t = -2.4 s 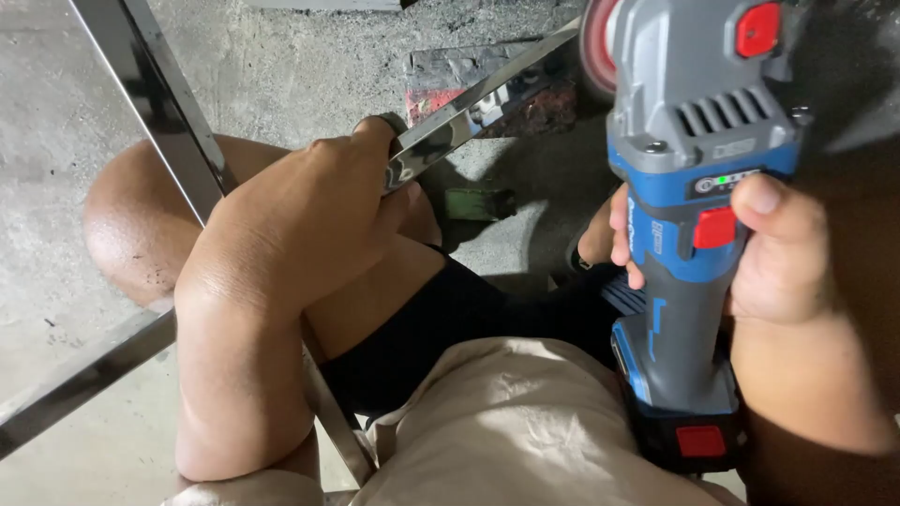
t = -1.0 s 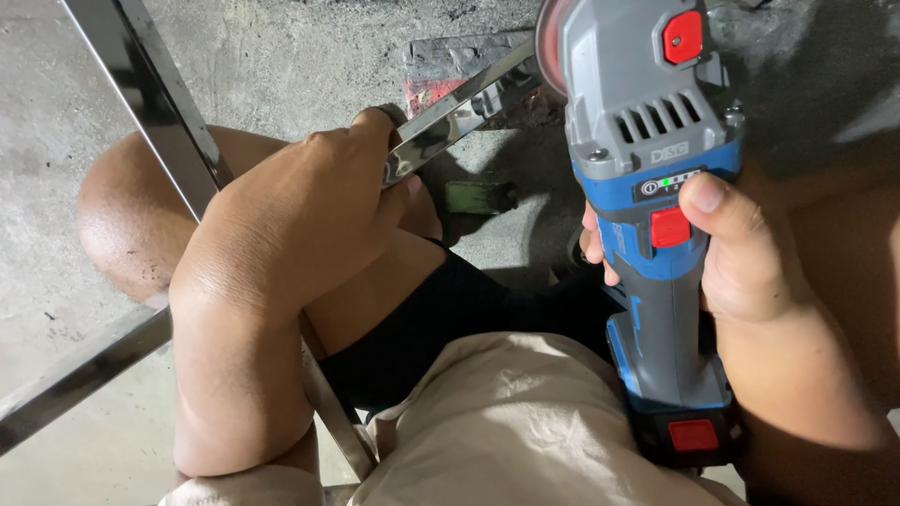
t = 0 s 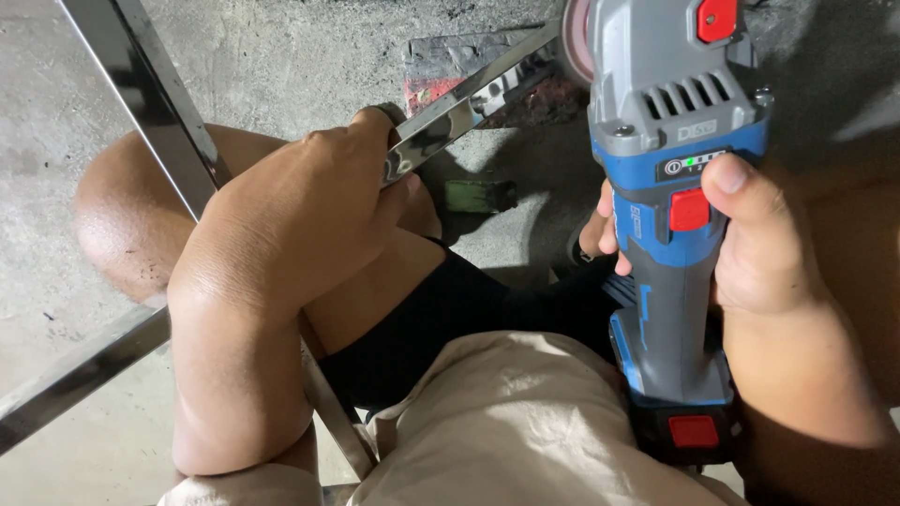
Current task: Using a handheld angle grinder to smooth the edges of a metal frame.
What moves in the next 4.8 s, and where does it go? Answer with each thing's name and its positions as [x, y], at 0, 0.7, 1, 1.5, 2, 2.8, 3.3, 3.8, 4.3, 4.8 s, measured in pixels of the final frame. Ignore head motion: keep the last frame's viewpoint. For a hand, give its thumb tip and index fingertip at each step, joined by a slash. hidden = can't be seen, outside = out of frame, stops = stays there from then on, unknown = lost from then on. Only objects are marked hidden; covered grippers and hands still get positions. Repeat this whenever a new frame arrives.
blue and gray cordless angle grinder: [675, 208] [666, 211] [650, 221] [654, 220] [674, 208] [680, 203] [662, 212] [652, 219] [678, 202] [652, 217]
right hand: [717, 173]/[622, 155] [708, 181]/[620, 151] [682, 199]/[601, 158] [687, 204]/[608, 156] [716, 181]/[621, 157] [726, 175]/[626, 163] [699, 187]/[613, 148] [680, 199]/[609, 160] [721, 170]/[623, 159] [684, 195]/[608, 156]

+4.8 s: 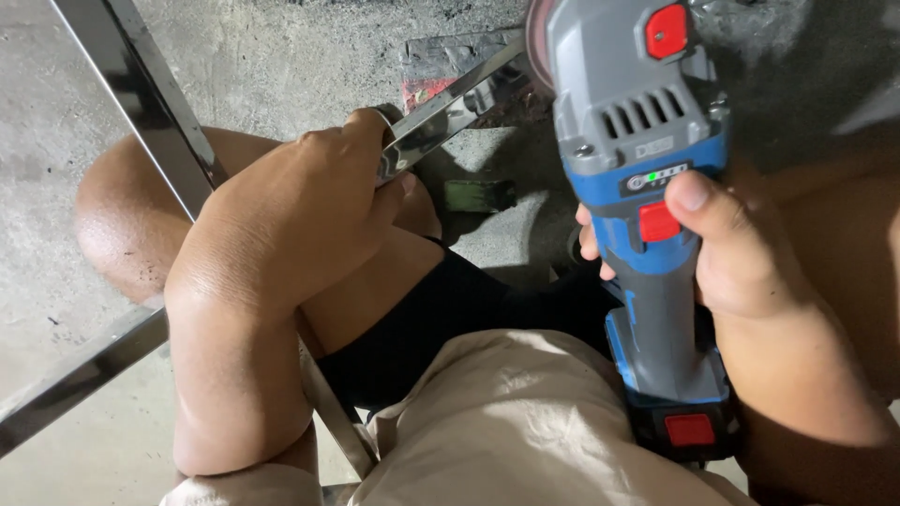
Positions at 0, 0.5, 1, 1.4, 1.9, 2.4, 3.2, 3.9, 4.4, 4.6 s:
blue and gray cordless angle grinder: [648, 214] [630, 226] [652, 211] [646, 213] [706, 187] [682, 193] [661, 197] [658, 198] [679, 187] [670, 197]
right hand: [679, 191]/[603, 153] [657, 214]/[603, 151] [685, 188]/[612, 151] [680, 191]/[604, 153] [771, 148]/[657, 120] [735, 158]/[628, 158] [700, 165]/[618, 147] [699, 167]/[613, 147] [729, 152]/[632, 150] [712, 168]/[621, 144]

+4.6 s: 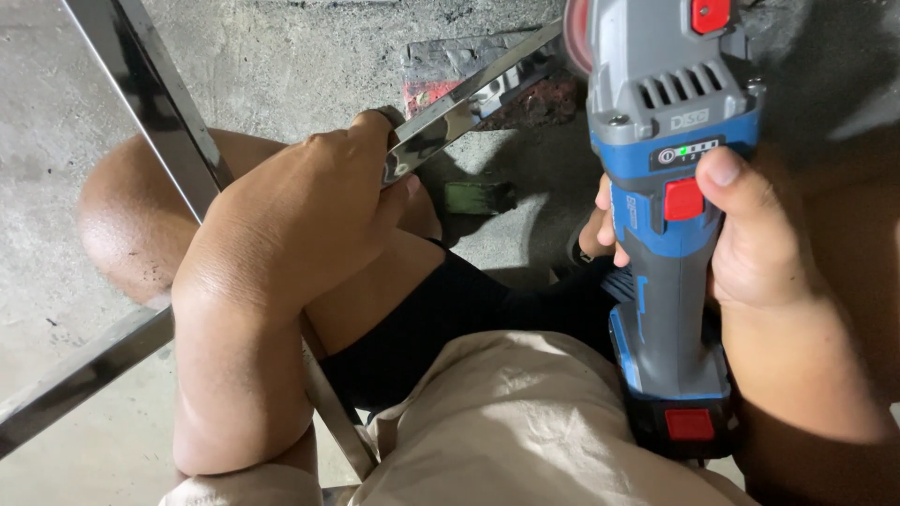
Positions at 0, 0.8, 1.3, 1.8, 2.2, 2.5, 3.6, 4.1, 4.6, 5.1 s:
blue and gray cordless angle grinder: [671, 198] [667, 203] [676, 197] [664, 203] [645, 218] [627, 232] [637, 227] [646, 223] [689, 210] [664, 213]
right hand: [713, 169]/[622, 145] [703, 174]/[617, 143] [724, 169]/[624, 170] [703, 174]/[614, 149] [682, 197]/[602, 158] [657, 220]/[593, 165] [667, 215]/[605, 169] [679, 208]/[608, 164] [748, 180]/[630, 146] [708, 187]/[619, 156]

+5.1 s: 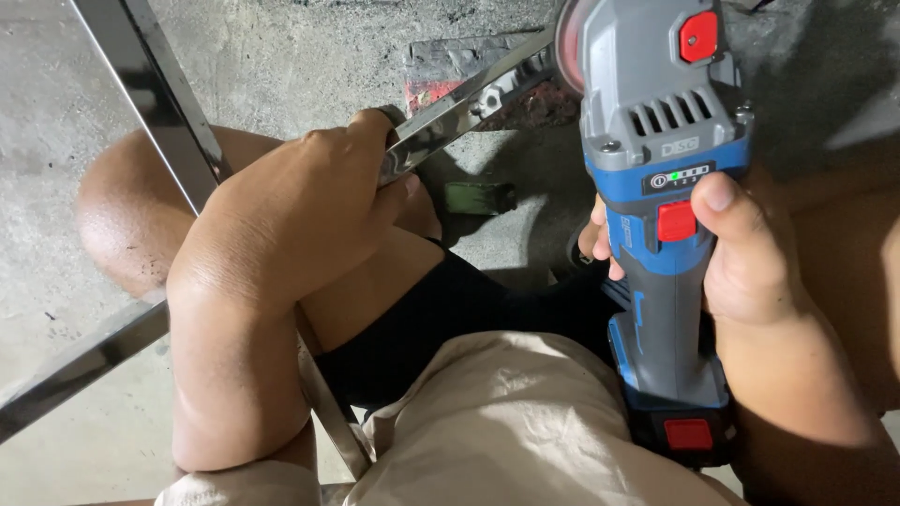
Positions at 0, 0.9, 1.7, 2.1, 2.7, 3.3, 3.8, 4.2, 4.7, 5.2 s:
blue and gray cordless angle grinder: [665, 216] [674, 206] [674, 201] [647, 216] [712, 193] [672, 225] [633, 236] [651, 228] [628, 231] [608, 243]
left hand: [394, 182]/[363, 165] [392, 181]/[362, 170] [398, 177]/[356, 171] [399, 178]/[355, 173] [400, 184]/[359, 175] [399, 177]/[359, 169] [398, 169]/[357, 158] [401, 168]/[362, 157] stops
right hand: [710, 191]/[620, 158] [722, 177]/[627, 150] [722, 170]/[627, 159] [681, 193]/[615, 146] [786, 155]/[665, 137] [721, 200]/[626, 172] [667, 224]/[609, 171] [684, 209]/[617, 162] [664, 217]/[602, 163] [639, 236]/[586, 166]

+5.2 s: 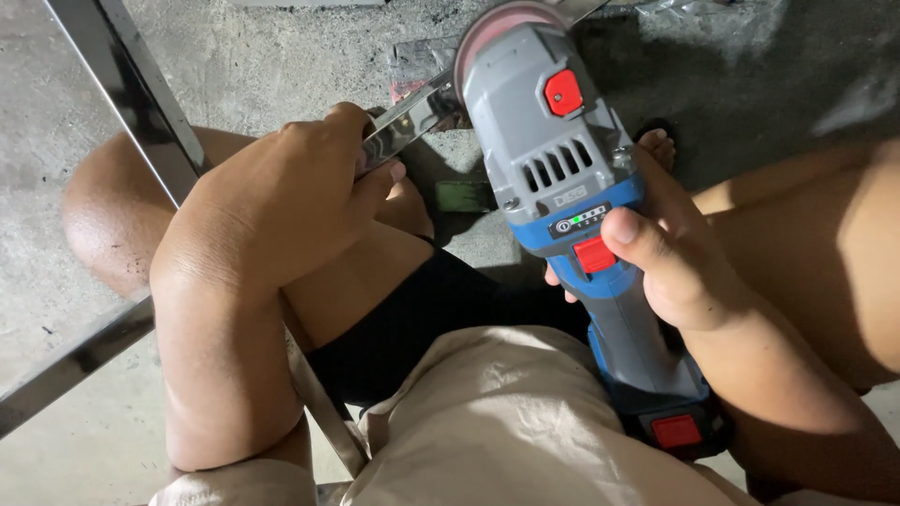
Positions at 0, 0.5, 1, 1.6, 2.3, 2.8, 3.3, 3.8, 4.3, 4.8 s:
blue and gray cordless angle grinder: [585, 236] [618, 216] [619, 216] [598, 226] [597, 227] [655, 209] [628, 215] [624, 213] [609, 221] [637, 202]
right hand: [612, 228]/[563, 161] [653, 192]/[585, 153] [658, 191]/[582, 161] [630, 212]/[571, 156] [633, 212]/[568, 150] [728, 181]/[605, 165] [660, 201]/[595, 157] [652, 194]/[593, 160] [635, 210]/[581, 163] [673, 177]/[598, 150]

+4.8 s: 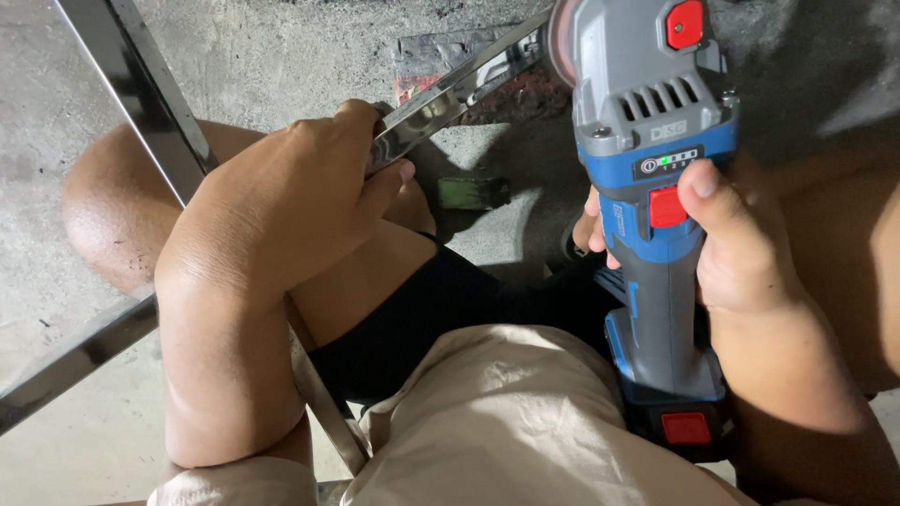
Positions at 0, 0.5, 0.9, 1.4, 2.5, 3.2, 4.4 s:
blue and gray cordless angle grinder: [655, 204] [644, 213] [645, 210] [686, 208] [673, 212] [629, 213] [633, 210]
right hand: [695, 179]/[616, 150] [677, 189]/[601, 158] [677, 187]/[604, 161] [742, 187]/[629, 151] [633, 275]/[627, 176] [601, 267]/[605, 189] [601, 264]/[612, 189]

